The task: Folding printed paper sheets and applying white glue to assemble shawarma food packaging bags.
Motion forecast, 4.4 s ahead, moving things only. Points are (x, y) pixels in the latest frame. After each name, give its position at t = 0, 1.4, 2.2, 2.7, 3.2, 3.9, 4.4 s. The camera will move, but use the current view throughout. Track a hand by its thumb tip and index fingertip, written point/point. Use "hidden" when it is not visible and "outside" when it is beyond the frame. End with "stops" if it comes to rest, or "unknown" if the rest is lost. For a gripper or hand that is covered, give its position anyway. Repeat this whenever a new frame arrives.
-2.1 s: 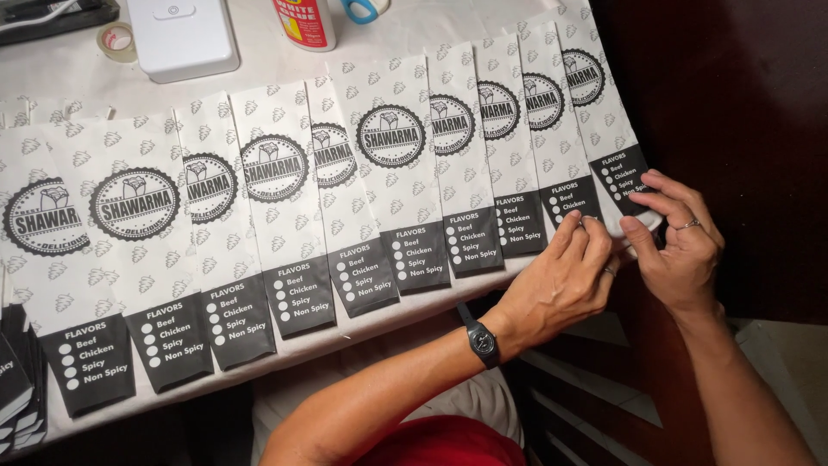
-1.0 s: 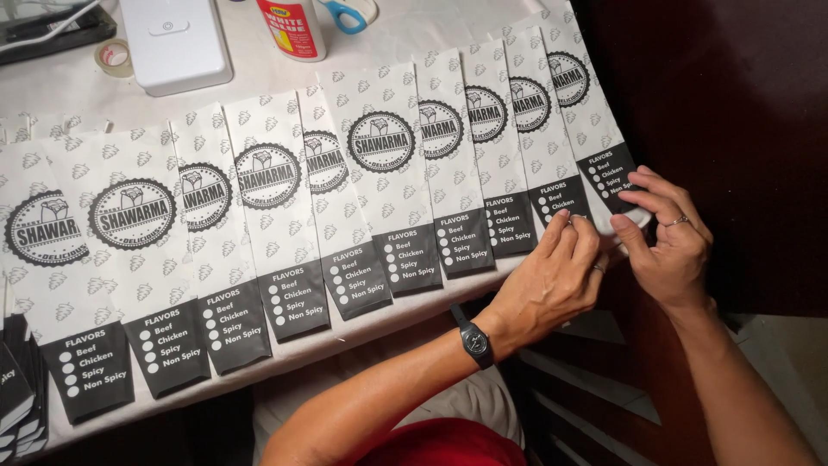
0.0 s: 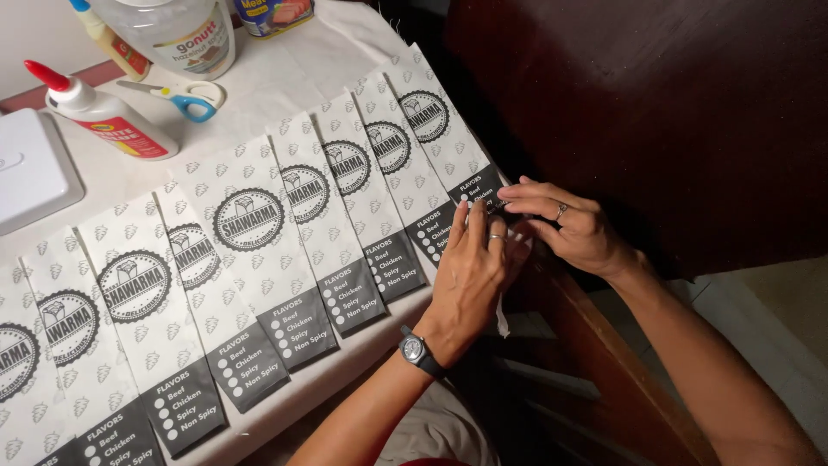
left hand: (510, 239)/(498, 222) (522, 231)/(488, 210) (522, 229)/(491, 220) (505, 233)/(502, 233) (396, 390)/(410, 374) (304, 344)/(283, 344) (299, 347)/(297, 336)
right hand: (516, 218)/(500, 204) (512, 211)/(524, 193) (512, 207)/(522, 199) (530, 198)/(519, 196) (524, 211)/(513, 190) (316, 337)/(298, 314) (327, 337)/(307, 309)

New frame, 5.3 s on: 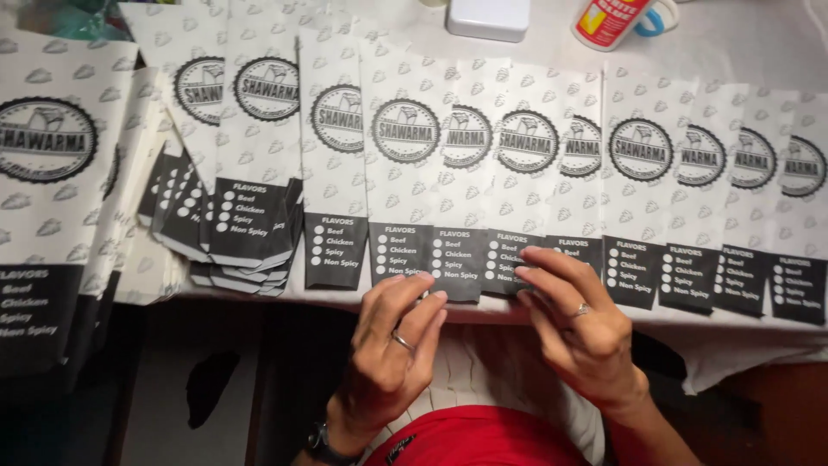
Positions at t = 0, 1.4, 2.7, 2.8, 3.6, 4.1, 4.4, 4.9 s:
left hand: (439, 307)/(441, 296) (505, 299)/(514, 272) (523, 280)/(508, 255) (508, 276)/(509, 259) (463, 292)/(505, 263) (577, 290)/(572, 265) (555, 291)/(575, 268) (645, 304)/(667, 291)
right hand: (527, 293)/(522, 271) (549, 305)/(555, 286) (544, 289)/(541, 269) (542, 288)/(542, 268) (611, 298)/(609, 269) (586, 293)/(599, 277) (618, 293)/(605, 275) (736, 304)/(745, 291)

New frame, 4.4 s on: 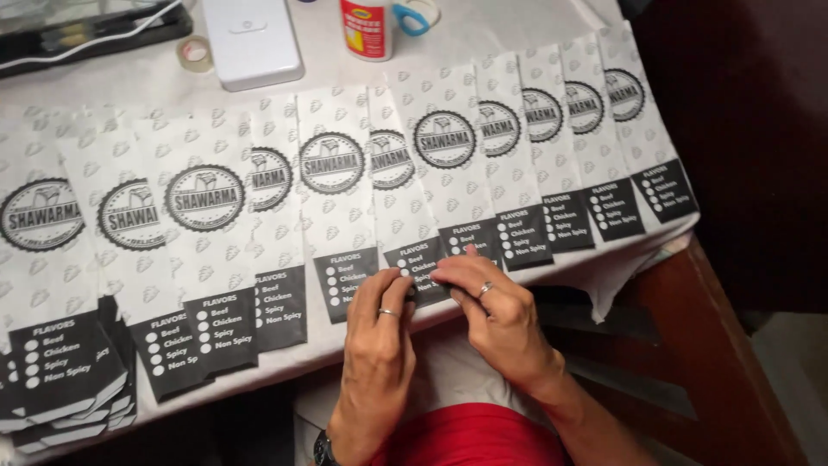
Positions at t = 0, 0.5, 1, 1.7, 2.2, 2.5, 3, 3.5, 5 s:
left hand: (398, 305)/(408, 277) (470, 290)/(483, 271) (525, 263)/(512, 261) (509, 256)/(519, 253) (511, 267)/(538, 245) (577, 247)/(572, 234) (565, 253)/(571, 233) (561, 251)/(570, 232) (579, 243)/(585, 222)
right hand: (456, 284)/(434, 274) (554, 255)/(554, 242) (529, 252)/(536, 233) (546, 244)/(545, 234) (644, 235)/(628, 219) (587, 236)/(593, 216) (607, 223)/(594, 213) (612, 219)/(596, 212) (672, 206)/(688, 181)

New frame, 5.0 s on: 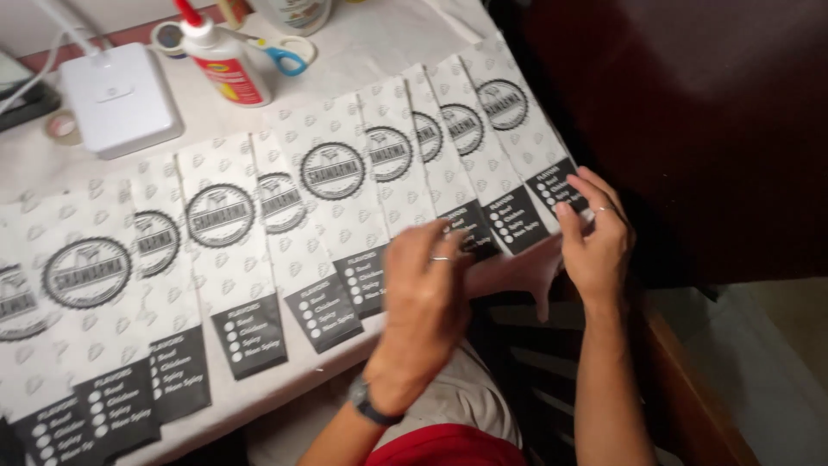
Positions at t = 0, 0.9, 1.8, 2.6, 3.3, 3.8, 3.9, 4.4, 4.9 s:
white glue bottle: (226, 65) (226, 65) (226, 65) (226, 65) (226, 65) (226, 65) (226, 65) (226, 65) (370, 73)
printed shawarma paper bag: (402, 189) (400, 185) (400, 185) (394, 192) (396, 191) (393, 195) (393, 195) (391, 205) (391, 197)
left hand: (464, 257)/(461, 237) (421, 283)/(409, 276) (414, 287)/(409, 275) (367, 308)/(382, 287) (415, 292)/(418, 286) (415, 293)/(415, 295) (417, 293)/(416, 294) (404, 292)/(410, 294) (404, 286)/(405, 291)
right hand: (562, 203)/(571, 178) (422, 279)/(423, 261) (444, 270)/(427, 260) (439, 280)/(433, 268) (435, 288)/(434, 276) (434, 287)/(435, 284) (434, 284)/(437, 274) (259, 111)/(255, 40) (381, 62)/(371, 22)

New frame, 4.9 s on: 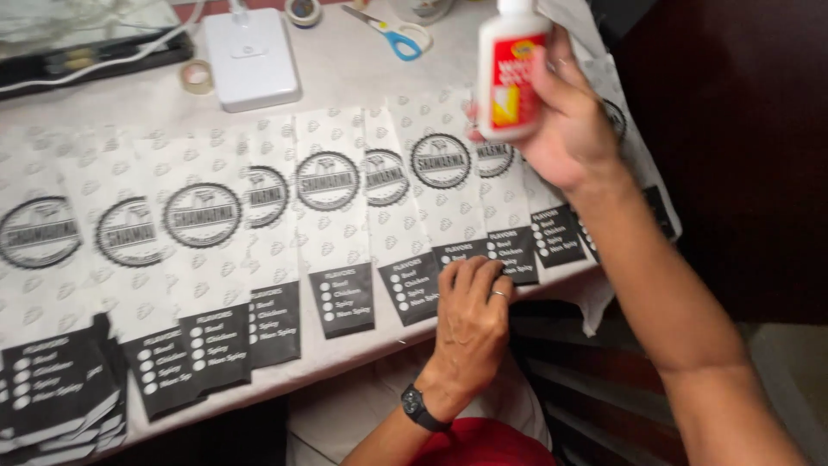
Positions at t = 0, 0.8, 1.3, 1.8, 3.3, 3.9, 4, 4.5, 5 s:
white glue bottle: (512, 71) (629, 253) (610, 263) (599, 265) (611, 265) (697, 241) (695, 221) (546, 71) (466, 45)
right hand: (532, 62)/(525, 23) (625, 269)/(647, 235) (593, 281)/(611, 245) (585, 276)/(603, 246) (593, 280)/(615, 246) (724, 241)/(724, 220) (725, 219)/(711, 201) (525, 101)/(559, 49) (469, 74)/(499, 24)

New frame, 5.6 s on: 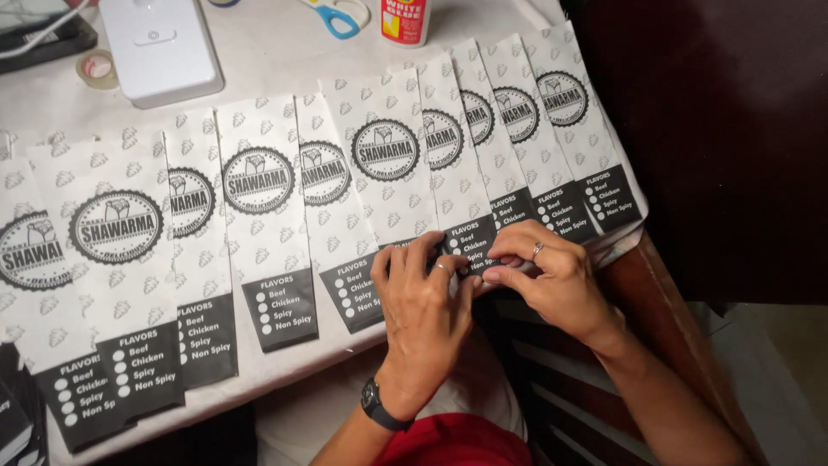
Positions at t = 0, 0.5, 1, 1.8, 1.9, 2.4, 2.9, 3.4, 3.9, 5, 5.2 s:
stack of shawarma paper bags: hidden hidden hidden (393, 193) (383, 193) (370, 195) (364, 154) (304, 209) (354, 218) (398, 279) (395, 276)
left hand: (472, 274)/(461, 263) (496, 276)/(463, 268) (466, 283)/(458, 269) (394, 268)/(324, 214) (425, 266)/(352, 211) (351, 223)/(307, 199) (325, 210)/(300, 204) (319, 221)/(305, 225) (365, 245)/(327, 192) (336, 284)/(279, 227) (326, 280)/(278, 231)
right hand: (485, 272)/(492, 257) (500, 263)/(493, 257) (498, 265)/(494, 251) (481, 219)/(505, 160) (445, 249)/(468, 180) (405, 226)/(439, 151) (403, 225)/(402, 86) (443, 211)/(433, 216) (433, 255)/(485, 190) (598, 208)/(539, 178) (556, 220)/(536, 201)

